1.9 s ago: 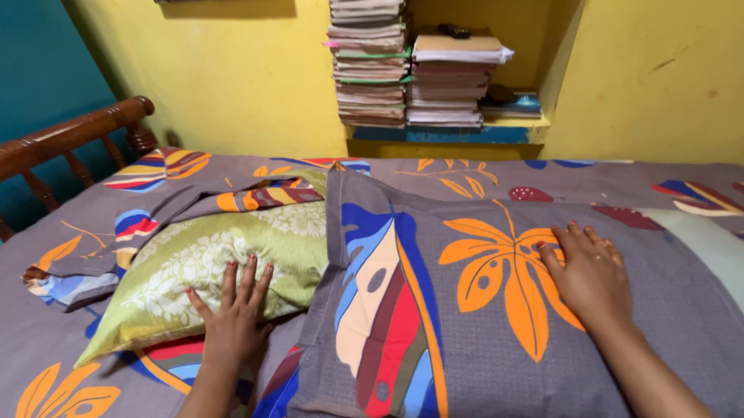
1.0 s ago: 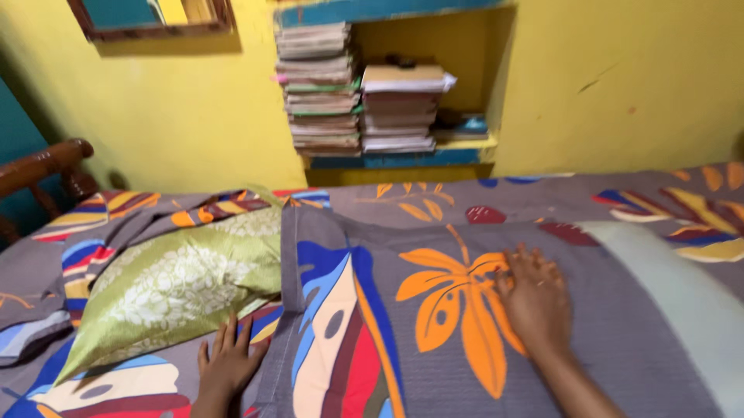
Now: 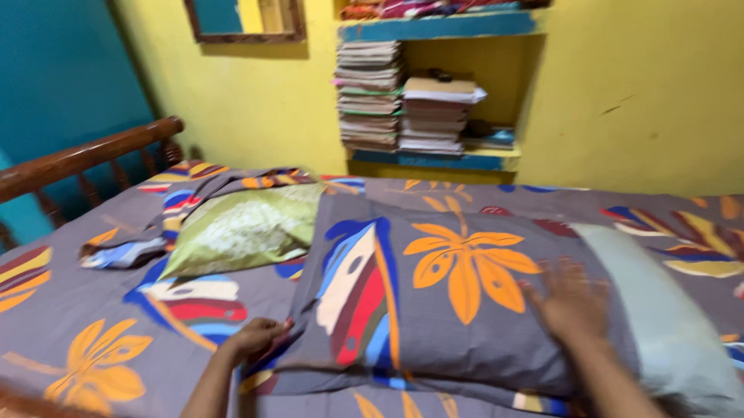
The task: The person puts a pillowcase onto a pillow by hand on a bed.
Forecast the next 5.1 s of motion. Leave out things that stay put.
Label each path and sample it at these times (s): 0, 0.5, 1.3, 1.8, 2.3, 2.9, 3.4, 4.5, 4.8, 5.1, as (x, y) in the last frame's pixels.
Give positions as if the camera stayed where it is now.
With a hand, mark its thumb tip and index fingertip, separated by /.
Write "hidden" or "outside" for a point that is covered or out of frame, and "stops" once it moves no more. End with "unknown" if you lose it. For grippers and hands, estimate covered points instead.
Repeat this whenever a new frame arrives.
purple floral pillowcase: (448, 296) (460, 293) (460, 300) (478, 281) (459, 286) (471, 288) (479, 277) (419, 296) (424, 250) (417, 173)
pale blue pillow: (663, 319) (661, 291) (692, 331) (694, 283) (663, 265) (714, 284) outside outside outside outside
left hand: (290, 323)/(284, 339) (312, 296)/(308, 308) (428, 257)/(416, 245) (466, 214)/(447, 208) (436, 221)/(428, 222) (447, 209)/(440, 213) (459, 193)/(443, 194) outside outside unknown
right hand: (522, 284)/(546, 259) (556, 282)/(584, 258) (567, 273)/(599, 253) (578, 226)/(606, 219) (555, 225)/(577, 228) (619, 254)/(633, 265) (697, 205)/(695, 204) outside outside outside

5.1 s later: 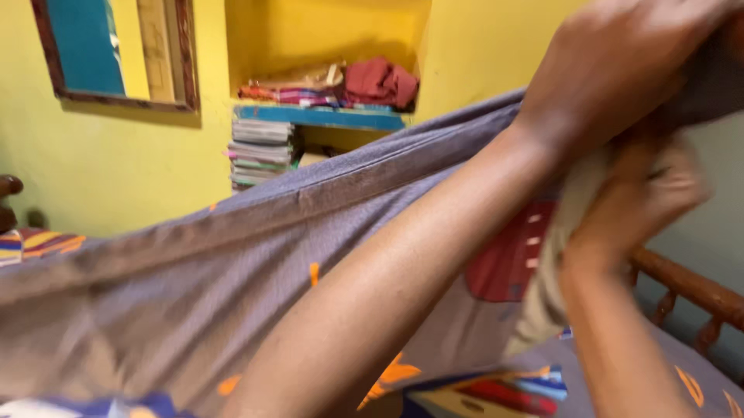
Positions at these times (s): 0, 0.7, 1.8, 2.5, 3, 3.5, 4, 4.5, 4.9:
purple floral pillowcase: (279, 273) (299, 323) (323, 330) (328, 340) (313, 341) (316, 326) (314, 328) (319, 336) (323, 343)
pale blue pillow: (558, 261) (490, 378) (496, 383) (470, 364) (464, 361) (467, 328) (472, 331) (472, 336) (472, 371)
left hand: (679, 35)/(691, 18) (523, 283)/(495, 257) (518, 289)/(541, 266) outside/(488, 385) outside/(490, 395) (472, 352)/(476, 326) (475, 353)/(480, 329) (475, 359)/(483, 331) (422, 363)/(428, 351)
right hand: (614, 149)/(613, 161) (522, 295)/(515, 291) (554, 298)/(548, 302) (485, 391)/(492, 371) (493, 410)/(493, 408) outside/(469, 387) outside/(458, 399) outside outside

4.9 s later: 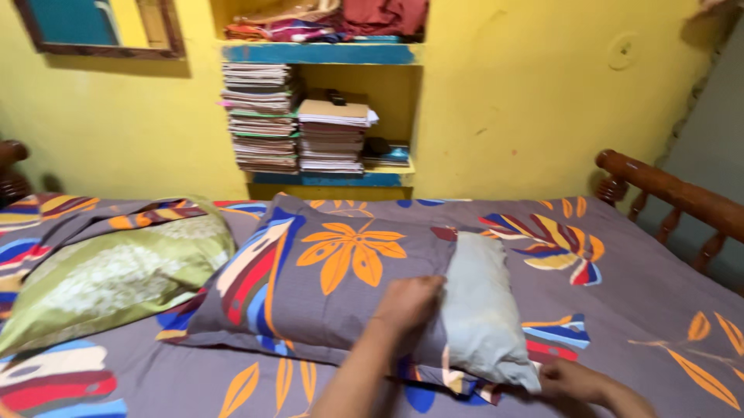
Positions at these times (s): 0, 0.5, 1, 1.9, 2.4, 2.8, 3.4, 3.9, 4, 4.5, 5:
purple floral pillowcase: (331, 284) (345, 291) (362, 272) (355, 283) (357, 297) (367, 289) (365, 295) (360, 296) stops
pale blue pillow: (482, 308) (486, 287) (487, 251) (491, 272) (493, 261) (498, 260) (495, 269) (492, 271) (495, 268) (496, 274) (504, 285)
left hand: (430, 301)/(436, 289) (308, 316)/(289, 287) (255, 307)/(203, 286) (221, 347)/(207, 347) (164, 361)/(165, 364) (240, 327)/(233, 329) (202, 351)/(192, 352) (221, 336)/(230, 349) (236, 332)/(229, 342) (233, 323)/(223, 333) (211, 374)/(194, 378)
right hand: (536, 387)/(541, 390) (414, 264)/(416, 244) (457, 275)/(478, 255) (456, 299)/(481, 288) (462, 284)/(483, 296) (480, 277)/(497, 293) (492, 291)/(506, 301) (487, 283)/(508, 295) (468, 288)/(492, 296) (465, 304)/(498, 301) (484, 349)/(509, 346)

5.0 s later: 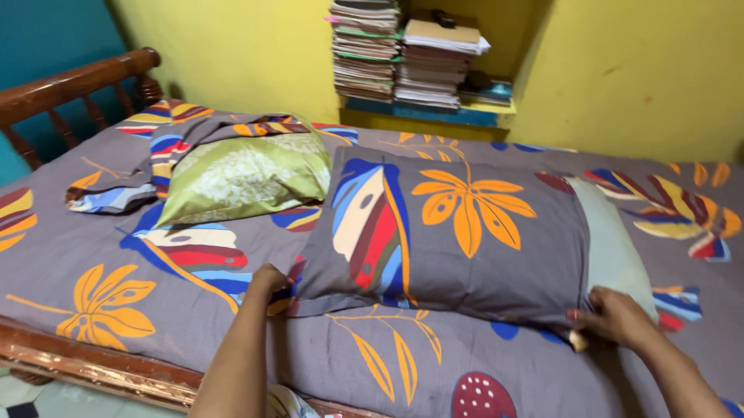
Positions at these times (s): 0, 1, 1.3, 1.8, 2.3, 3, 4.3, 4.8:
purple floral pillowcase: (442, 242) (450, 243) (440, 239) (444, 230) (447, 234) (440, 246) (461, 233) (467, 242)
pale blue pillow: (614, 250) (625, 250) (630, 241) (605, 241) (615, 232) (603, 232) (614, 228) (627, 240)
left hand: (297, 281)/(282, 282) (312, 215)/(299, 195) (402, 191)/(399, 184) (447, 201)/(435, 182) (433, 212)/(426, 190) (273, 257)/(272, 260) (377, 189)/(374, 183) (373, 249)/(371, 209)
right hand: (572, 310)/(601, 313) (589, 304)/(615, 329) (553, 210)/(595, 218) (571, 225)/(576, 240) (576, 227)/(581, 245) (570, 231)/(578, 248) (616, 269)/(614, 274) (617, 288)/(640, 309)

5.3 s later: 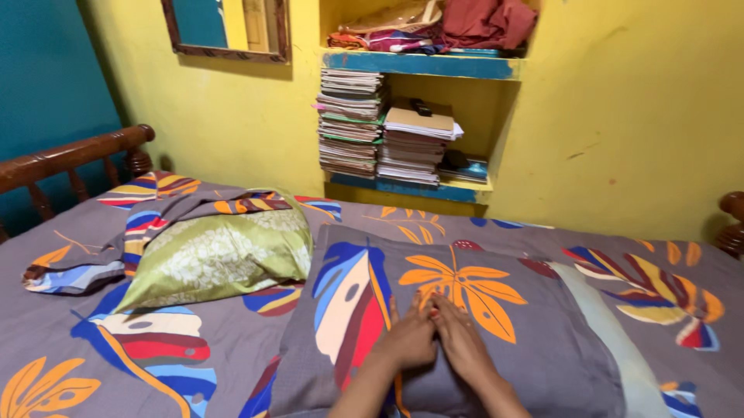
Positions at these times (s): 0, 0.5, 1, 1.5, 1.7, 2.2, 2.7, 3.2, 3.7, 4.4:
purple floral pillowcase: (448, 331) (448, 326) (444, 320) (451, 292) (447, 297) (439, 307) (436, 342) (439, 334) (432, 341) (433, 331)
pale blue pillow: (614, 337) (603, 325) (598, 308) (587, 295) (588, 300) (597, 320) (620, 361) (629, 368) (618, 371) (611, 339)
left hand: (430, 343)/(439, 299) (431, 293)/(411, 270) (429, 300)/(410, 275) (403, 270)/(392, 258) (398, 264)/(387, 254) (394, 267)/(384, 255) (345, 317)/(335, 292) (410, 326)/(403, 296) (424, 342)/(412, 310) (363, 334)/(342, 306)
right hand: (434, 314)/(436, 294) (521, 298)/(540, 288) (566, 316)/(592, 315) (402, 266)/(410, 260) (433, 259)/(445, 268) (528, 286)/(547, 276) (566, 357)/(596, 344) (451, 350)/(471, 314) (498, 336)/(531, 316) (584, 358)/(616, 364)

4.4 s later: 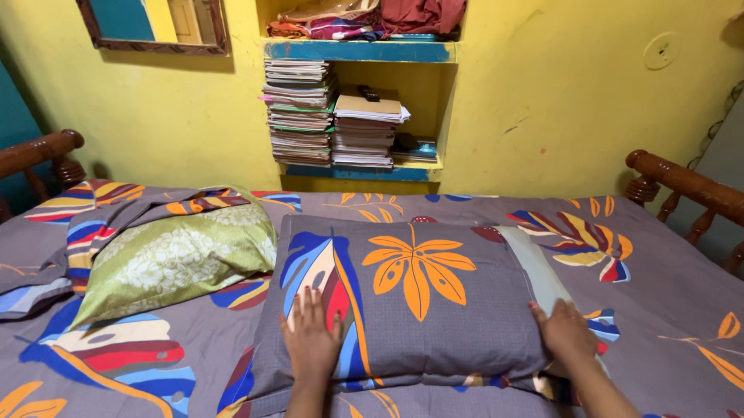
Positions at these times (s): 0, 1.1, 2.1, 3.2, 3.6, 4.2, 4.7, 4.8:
purple floral pillowcase: (401, 302) (399, 305) (379, 305) (380, 303) (380, 307) (371, 301) (400, 291) (393, 290)
pale blue pillow: (549, 284) (552, 295) (546, 293) (539, 293) (540, 290) (525, 279) (544, 243) (543, 245)
left hand: (337, 313)/(315, 291) (313, 335)/(301, 306) (545, 356)/(573, 343) (543, 350)/(570, 345) (548, 353)/(568, 346) (571, 344)/(562, 342) (576, 298)/(572, 298) (575, 306)/(574, 304)
right hand: (530, 305)/(556, 306) (528, 318)/(525, 303) (537, 395)/(527, 391) (510, 387)/(506, 372) (529, 386)/(531, 387) (534, 369)/(541, 366) (600, 308)/(618, 306) (595, 308)/(614, 307)

